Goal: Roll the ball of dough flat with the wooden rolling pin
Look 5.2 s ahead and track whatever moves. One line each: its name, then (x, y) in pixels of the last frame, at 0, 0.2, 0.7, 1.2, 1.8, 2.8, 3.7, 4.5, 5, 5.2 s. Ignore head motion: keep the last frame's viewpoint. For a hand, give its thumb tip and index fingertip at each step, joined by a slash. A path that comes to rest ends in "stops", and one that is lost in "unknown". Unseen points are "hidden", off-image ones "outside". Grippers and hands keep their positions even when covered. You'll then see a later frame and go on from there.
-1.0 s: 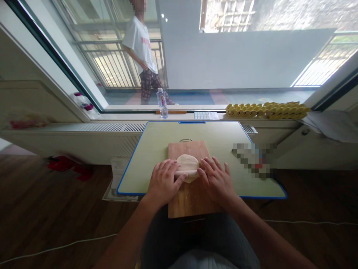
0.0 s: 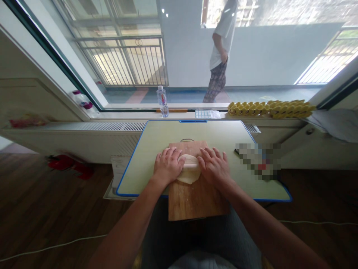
wooden rolling pin: (188, 165) (188, 164) (188, 163) (188, 161) (188, 158) (188, 156) (189, 165) (190, 169) (190, 176) (191, 171)
left hand: (184, 157)/(182, 152) (184, 156)/(182, 150) (185, 153)/(183, 147) (184, 150)/(183, 144) (183, 142)/(181, 140) (182, 141)/(181, 141) (185, 159)/(184, 152) (186, 160)/(186, 154) (184, 174)/(186, 163) (186, 165)/(187, 157)
right hand: (200, 157)/(201, 149) (200, 156)/(201, 148) (199, 154)/(200, 145) (198, 151)/(200, 142) (198, 145)/(200, 137) (197, 145)/(200, 138) (199, 161)/(202, 152) (199, 167)/(202, 157) (199, 186)/(203, 167) (199, 175)/(203, 160)

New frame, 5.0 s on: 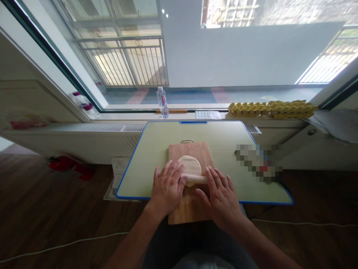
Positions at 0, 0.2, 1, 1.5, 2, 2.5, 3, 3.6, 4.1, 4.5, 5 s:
wooden rolling pin: (190, 178) (191, 173) (190, 164) (191, 172) (190, 168) (192, 175) (199, 161) (200, 161) (192, 168) (189, 167) (188, 164)
flattened pale dough: (189, 170) (189, 170) (189, 170) (189, 170) (189, 170) (189, 170) (189, 171) (196, 172) stops
left hand: (184, 177)/(186, 165) (186, 167)/(187, 158) (187, 158)/(186, 150) (186, 170)/(186, 159) (186, 163)/(186, 155) (187, 179)/(185, 166) (181, 183)/(180, 169) (189, 181)/(190, 179) (182, 173)/(184, 169) (186, 173)/(186, 164) (185, 166)/(185, 157)
right hand: (199, 188)/(204, 169) (199, 177)/(203, 162) (200, 163)/(203, 152) (198, 176)/(203, 161) (198, 167)/(202, 155) (204, 179)/(201, 172) (213, 174)/(212, 168) (212, 174)/(211, 168) (204, 172)/(201, 166) (203, 160)/(203, 153) (200, 154)/(201, 148)

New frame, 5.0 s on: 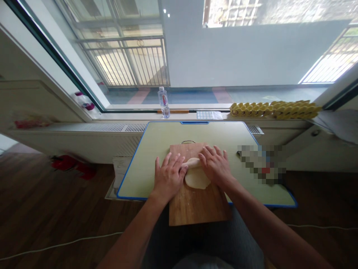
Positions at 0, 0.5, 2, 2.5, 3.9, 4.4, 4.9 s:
wooden rolling pin: (189, 164) (189, 163) (188, 163) (188, 163) (189, 158) stops
left hand: (186, 167)/(186, 158) (186, 163)/(185, 155) (186, 160)/(187, 152) (185, 159)/(185, 151) (184, 152)/(185, 143) (185, 145)/(185, 140) (186, 152)/(185, 145)
right hand: (201, 155)/(202, 149) (201, 154)/(203, 148) (198, 148)/(199, 140) (199, 148)/(200, 141) (200, 145)/(201, 138) (198, 140)/(201, 137) (199, 144)/(201, 140)

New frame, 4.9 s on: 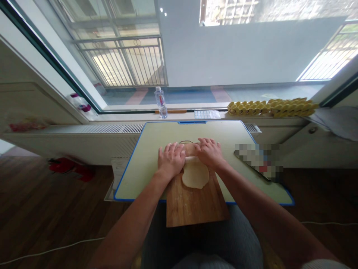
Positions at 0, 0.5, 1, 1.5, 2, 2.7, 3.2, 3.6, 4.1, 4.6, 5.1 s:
wooden rolling pin: (186, 158) (186, 159) (186, 157) (186, 157) (186, 161) (186, 165) (185, 158) (186, 159) (185, 165) (183, 176) (183, 179)
left hand: (183, 152)/(183, 145) (183, 153)/(183, 146) (183, 146)/(183, 141) (183, 147)/(183, 142) (184, 155)/(183, 149) (184, 162)/(183, 152) (183, 150)/(183, 144) (183, 152)/(183, 146) (184, 164)/(184, 154) (182, 187)/(185, 173) (181, 192)/(185, 178)
right hand: (197, 144)/(198, 139) (196, 145)/(197, 139) (194, 140)/(197, 135) (195, 141)/(197, 136) (195, 147)/(198, 140) (196, 154)/(198, 145) (193, 143)/(196, 138) (194, 146)/(197, 139) (196, 156)/(198, 147) (198, 186)/(202, 168) (200, 195)/(202, 173)

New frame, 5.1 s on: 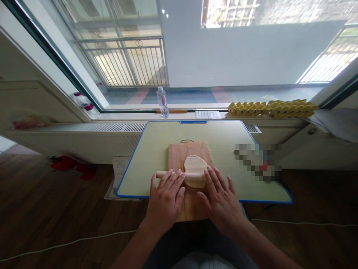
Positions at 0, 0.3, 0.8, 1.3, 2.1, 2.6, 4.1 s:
wooden rolling pin: (184, 176) (185, 168) (185, 175) (186, 170) (187, 172) stops
left hand: (182, 188)/(186, 174) (184, 173)/(185, 161) (183, 184)/(186, 170) (185, 175)/(186, 162) (186, 180)/(187, 166) stops
right hand: (201, 191)/(203, 171) (197, 171)/(200, 156) (199, 183)/(204, 164) (197, 172)/(202, 157) (194, 179)/(202, 159) (196, 173)/(202, 158) (198, 178)/(203, 161)

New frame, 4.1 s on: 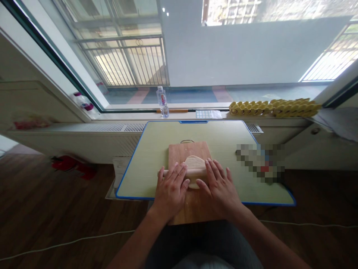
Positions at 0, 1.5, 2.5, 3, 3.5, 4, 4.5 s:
wooden rolling pin: (190, 173) (191, 173) (190, 164) (191, 170) (191, 163) (191, 169) (190, 162)
left hand: (187, 180)/(188, 166) (190, 180)/(189, 167) (184, 154)/(184, 146) (184, 160)/(185, 151) (184, 151)/(184, 144) (185, 161)/(186, 151) (185, 149)/(184, 142)
right hand: (198, 179)/(204, 162) (203, 171)/(204, 158) (200, 148)/(202, 141) (201, 156)/(203, 146) (200, 145)/(202, 139) (201, 156)/(203, 146) (199, 144)/(202, 138)

